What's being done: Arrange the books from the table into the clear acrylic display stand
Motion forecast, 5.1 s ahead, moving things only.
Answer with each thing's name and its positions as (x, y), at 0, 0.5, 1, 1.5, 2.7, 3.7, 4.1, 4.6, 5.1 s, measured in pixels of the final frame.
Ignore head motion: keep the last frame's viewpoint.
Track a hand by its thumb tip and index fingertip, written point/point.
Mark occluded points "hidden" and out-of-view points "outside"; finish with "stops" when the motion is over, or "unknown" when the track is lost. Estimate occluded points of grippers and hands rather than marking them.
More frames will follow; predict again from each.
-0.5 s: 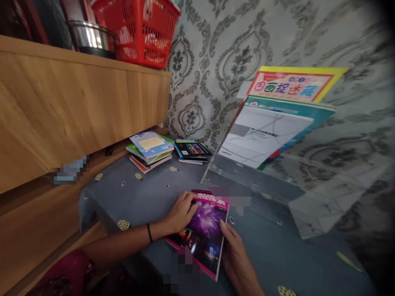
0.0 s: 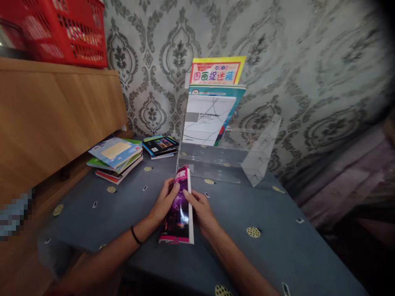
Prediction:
pink and purple book with fireworks cover: (180, 206) (172, 204) (168, 202) (169, 200) (181, 205) (177, 197) (184, 204) (186, 205) (175, 198)
left hand: (179, 182)/(178, 179) (185, 182)/(178, 173) (180, 182)/(172, 171) (171, 177)/(169, 172) (182, 190)/(174, 175) (166, 174)/(166, 169) (174, 181)/(177, 174) (175, 182)/(177, 174) (164, 174)/(163, 170)
right hand: (183, 190)/(178, 192) (176, 190)/(173, 186) (175, 189)/(169, 187) (179, 189)/(170, 187) (188, 192)/(182, 187) (193, 185)/(185, 185) (202, 180)/(195, 183) (192, 175)/(201, 176) (192, 183)/(187, 188)

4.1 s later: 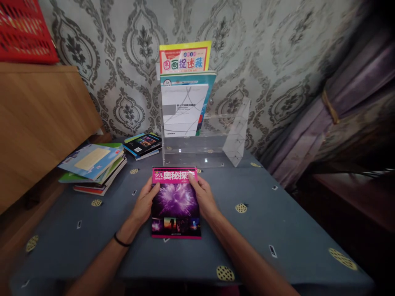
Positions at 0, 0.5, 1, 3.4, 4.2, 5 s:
pink and purple book with fireworks cover: (175, 202) (177, 203) (166, 197) (163, 199) (159, 187) (165, 183)
left hand: (161, 181)/(164, 173) (162, 182)/(163, 172) (150, 176)/(149, 171) unknown
right hand: (189, 174)/(182, 178) (179, 171)/(187, 170) (180, 178)/(176, 184) (172, 191)/(171, 190) (175, 186)/(170, 183) (180, 181)/(176, 174)

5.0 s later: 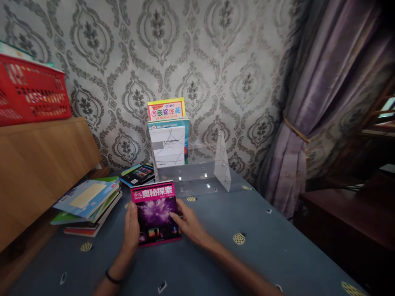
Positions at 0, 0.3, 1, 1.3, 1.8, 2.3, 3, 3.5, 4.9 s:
pink and purple book with fireworks cover: (156, 215) (154, 191) (157, 177) (165, 167) (173, 149) (172, 150) (171, 154) (170, 160) (171, 161)
left hand: (133, 201)/(141, 197) (129, 177)/(140, 176) (134, 161)/(141, 163) (146, 164)/(146, 173) (155, 150)/(156, 152) (155, 150)/(157, 150) (154, 155)/(155, 152) (155, 159)/(154, 157) (156, 161)/(157, 158)
right hand: (170, 211)/(166, 204) (168, 185)/(166, 183) (172, 168)/(173, 174) (180, 161)/(181, 166) (188, 146)/(189, 145) (185, 149)/(187, 146) (182, 154)/(182, 153) (181, 157)/(181, 158) (183, 159)/(185, 160)

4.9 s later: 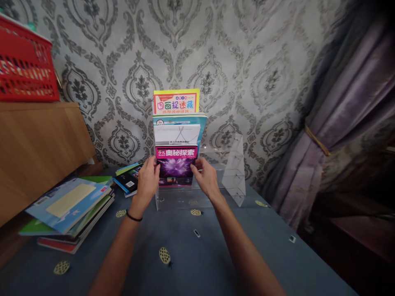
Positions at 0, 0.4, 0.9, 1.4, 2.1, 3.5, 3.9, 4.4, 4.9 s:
blue Earth book with black back cover: (127, 179) (127, 179) (127, 179) (127, 179) (127, 179) (127, 179) (137, 174) (130, 172) (137, 176)
left hand: (157, 165)/(159, 161) (157, 165)/(159, 159) (157, 165)/(159, 160) (158, 165)/(156, 155) (157, 163)/(158, 165) (139, 155)/(143, 157) (140, 183)/(136, 177) (136, 175)/(134, 176) (128, 172)/(127, 175)
right hand: (191, 165)/(193, 166) (191, 165)/(192, 167) (191, 165)/(192, 167) (193, 163)/(194, 164) (191, 165)/(192, 168) (192, 164)/(192, 170) (197, 161)/(203, 175) (201, 158)/(205, 169) (195, 161)/(200, 173)

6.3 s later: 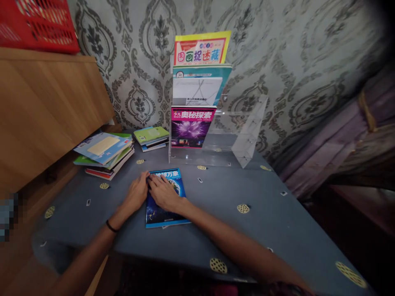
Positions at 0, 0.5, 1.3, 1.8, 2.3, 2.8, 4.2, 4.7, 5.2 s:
left hand: (146, 183)/(151, 173) (149, 182)/(152, 175) (150, 179)/(155, 171) (150, 180)/(154, 172) (147, 176)/(151, 169) (149, 177)/(152, 169) (151, 180)/(156, 172) (168, 194)/(183, 189) (173, 232)/(190, 228)
right hand: (149, 190)/(147, 182) (169, 181)/(171, 172) (180, 191)/(174, 185) (184, 210)/(178, 209) (149, 198)/(145, 186) (152, 242)/(139, 236) (184, 181)/(176, 177) stops

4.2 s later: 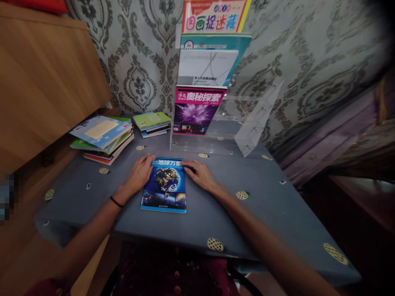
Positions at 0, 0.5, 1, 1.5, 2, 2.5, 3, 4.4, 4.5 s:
blue Earth book with black back cover: (165, 183) (165, 183) (165, 183) (165, 183) (166, 183) (167, 142) (176, 183) stops
left hand: (152, 166)/(157, 159) (170, 180)/(184, 176) (174, 215)/(191, 212) (160, 179)/(163, 168) (152, 170)/(151, 163) (155, 147)/(158, 134) (180, 204)/(187, 196) (153, 172)/(157, 165) (153, 172)/(156, 165)
right hand: (185, 168)/(178, 164) (187, 167)/(179, 164) (187, 167)/(178, 164) (184, 173)/(177, 168) (182, 175)/(176, 172) (193, 161)/(180, 160) (191, 167)/(188, 160) (187, 179)/(183, 170) (192, 179)/(188, 170)

